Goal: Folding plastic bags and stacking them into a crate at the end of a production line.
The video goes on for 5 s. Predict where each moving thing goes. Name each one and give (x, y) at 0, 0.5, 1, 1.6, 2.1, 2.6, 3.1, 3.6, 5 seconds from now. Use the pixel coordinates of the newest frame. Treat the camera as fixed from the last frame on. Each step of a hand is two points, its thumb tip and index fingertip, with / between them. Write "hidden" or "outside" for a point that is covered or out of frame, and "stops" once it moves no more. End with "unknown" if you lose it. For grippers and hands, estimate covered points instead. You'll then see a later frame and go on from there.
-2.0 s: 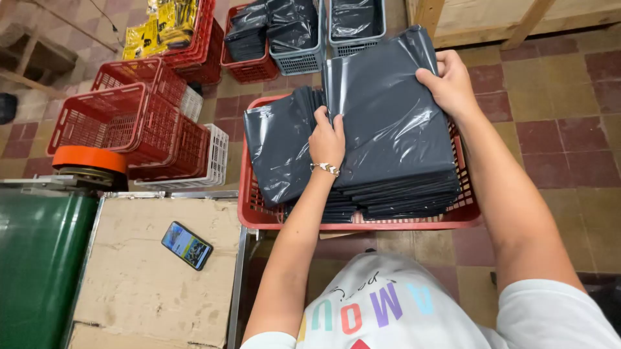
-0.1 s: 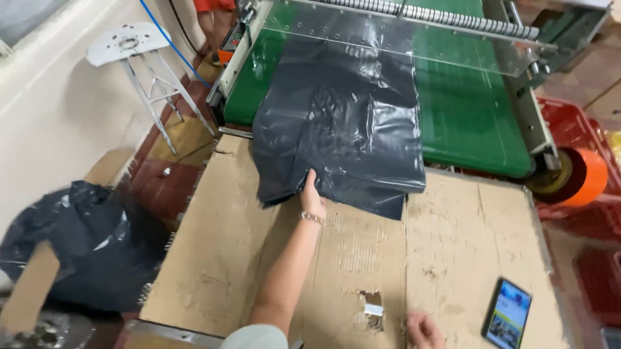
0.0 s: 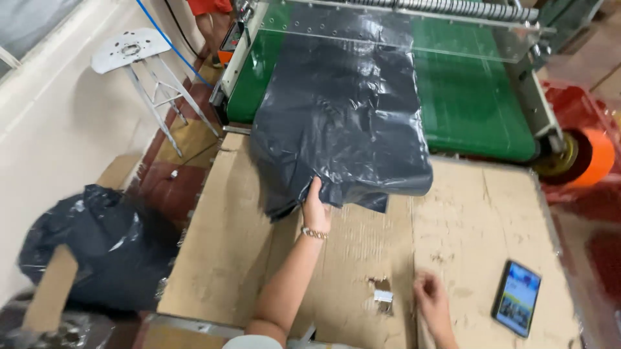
black plastic bag: (340, 116) (312, 253) (347, 194) (338, 200) (332, 207) (330, 216) (325, 218) (324, 215) (334, 223)
left hand: (317, 178)/(318, 175) (270, 278)/(277, 258) (268, 169)/(247, 147) (218, 269)/(210, 278) (222, 289)/(211, 283) (265, 273)/(250, 262) (321, 213)/(319, 192) (324, 194)/(323, 175) (249, 173)/(249, 166)
right hand: (417, 282)/(418, 276) (437, 314)/(431, 310) (445, 223)/(446, 223) (445, 267)/(453, 250) (424, 284)/(436, 275) (391, 288)/(396, 272) (329, 218)/(329, 197) (382, 148)/(391, 146) (410, 177)/(414, 168)

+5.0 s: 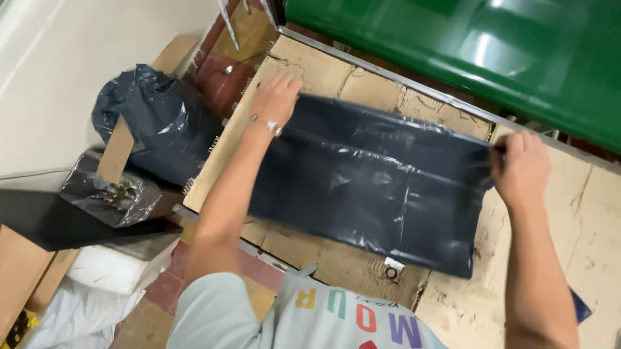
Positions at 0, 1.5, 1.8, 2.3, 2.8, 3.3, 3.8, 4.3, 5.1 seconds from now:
black plastic bag: (374, 182) (373, 214) (375, 215) (385, 247) (415, 232) (419, 238) outside outside outside
left hand: (296, 97)/(298, 89) (348, 200)/(347, 165) (295, 232)/(298, 201) (357, 224)/(354, 228) (357, 202)/(350, 203) (401, 191)/(397, 178) outside/(512, 347) outside outside
right hand: (490, 156)/(500, 147) (386, 201)/(411, 176) (395, 226)/(423, 204) (351, 277)/(348, 275) (394, 274)/(395, 275) (395, 285)/(398, 285) (490, 348)/(495, 338) outside outside

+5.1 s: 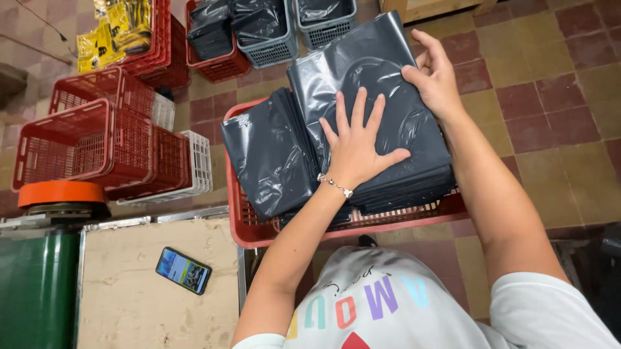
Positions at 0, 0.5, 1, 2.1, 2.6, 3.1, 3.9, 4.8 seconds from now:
black plastic bag: (371, 111) (366, 115) (272, 186) hidden hidden hidden hidden hidden
left hand: (411, 153)/(382, 95) (384, 178)/(367, 130) (232, 338)/(231, 326) outside stops
right hand: (404, 68)/(414, 32) (415, 66)/(426, 32) (259, 197)/(243, 181) outside outside outside outside outside

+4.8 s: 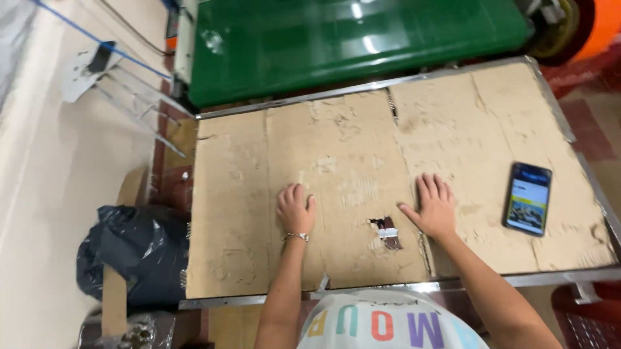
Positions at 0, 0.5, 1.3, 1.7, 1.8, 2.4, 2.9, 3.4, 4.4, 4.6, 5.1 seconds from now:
black plastic bag: hidden hidden outside outside outside (283, 12) (205, 94) (286, 194) outside outside outside
left hand: (312, 199)/(301, 186) (311, 199)/(301, 187) (316, 165)/(314, 161) (316, 119)/(318, 121) (311, 107)/(317, 110) (298, 101)/(301, 106) (299, 147)/(293, 143) (319, 335)/(311, 340) (316, 313)/(312, 299) (322, 320)/(318, 313) (336, 345)/(333, 343)
right hand: (398, 206)/(417, 177) (398, 205)/(417, 177) (398, 206)/(418, 177) (403, 207)/(423, 178) (402, 204)/(422, 180) (402, 209)/(421, 184) (425, 135)/(406, 133) (423, 252)/(437, 220) (397, 264)/(410, 247) (390, 263)/(395, 259) (424, 255)/(432, 246)

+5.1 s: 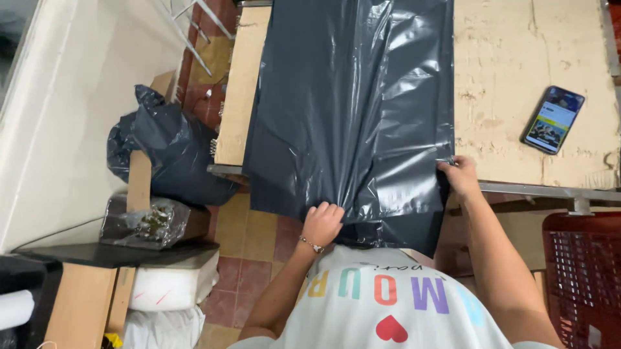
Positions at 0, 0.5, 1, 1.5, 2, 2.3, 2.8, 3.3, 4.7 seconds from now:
black plastic bag: (354, 116) (331, 120) (326, 104) (326, 101) outside outside outside outside outside
left hand: (340, 222)/(338, 217) (268, 164)/(253, 165) (265, 145)/(259, 156) (220, 205)/(219, 192) (254, 97)/(253, 120) (268, 113)/(254, 124) (273, 141)/(260, 151) (265, 144)/(260, 152) (340, 41)/(330, 22)
right hand: (435, 163)/(444, 158) (453, 165)/(458, 162) (424, 160)/(440, 158) (523, 227)/(519, 211) (466, 86)/(461, 102) (439, 103)/(443, 105) (455, 136)/(458, 131) (453, 144)/(455, 141) (405, 15)/outside

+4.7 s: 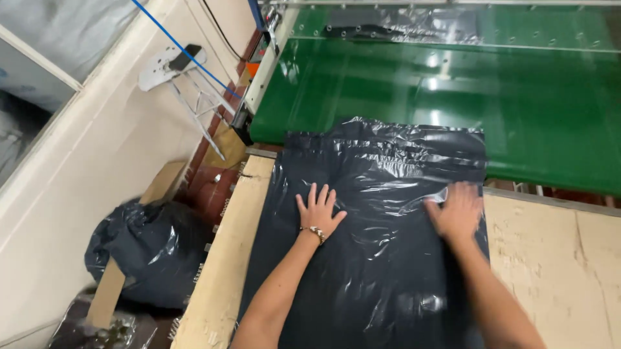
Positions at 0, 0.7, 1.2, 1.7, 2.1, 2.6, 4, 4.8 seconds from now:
black plastic bag: (369, 242) (380, 289) (369, 296) (375, 307) (372, 309) (368, 311) (369, 344) (370, 339)
left hand: (347, 218)/(338, 194) (320, 223)/(318, 204) (258, 231)/(266, 219) (285, 223)/(289, 208) (296, 220)/(298, 211) (273, 232)/(271, 230) (302, 344)/(290, 313) outside
right hand: (424, 204)/(448, 187) (483, 260)/(491, 240) (479, 271)/(467, 269) (484, 296)/(474, 291) (467, 246)/(460, 228) (487, 268)/(493, 261) outside outside/(376, 346)

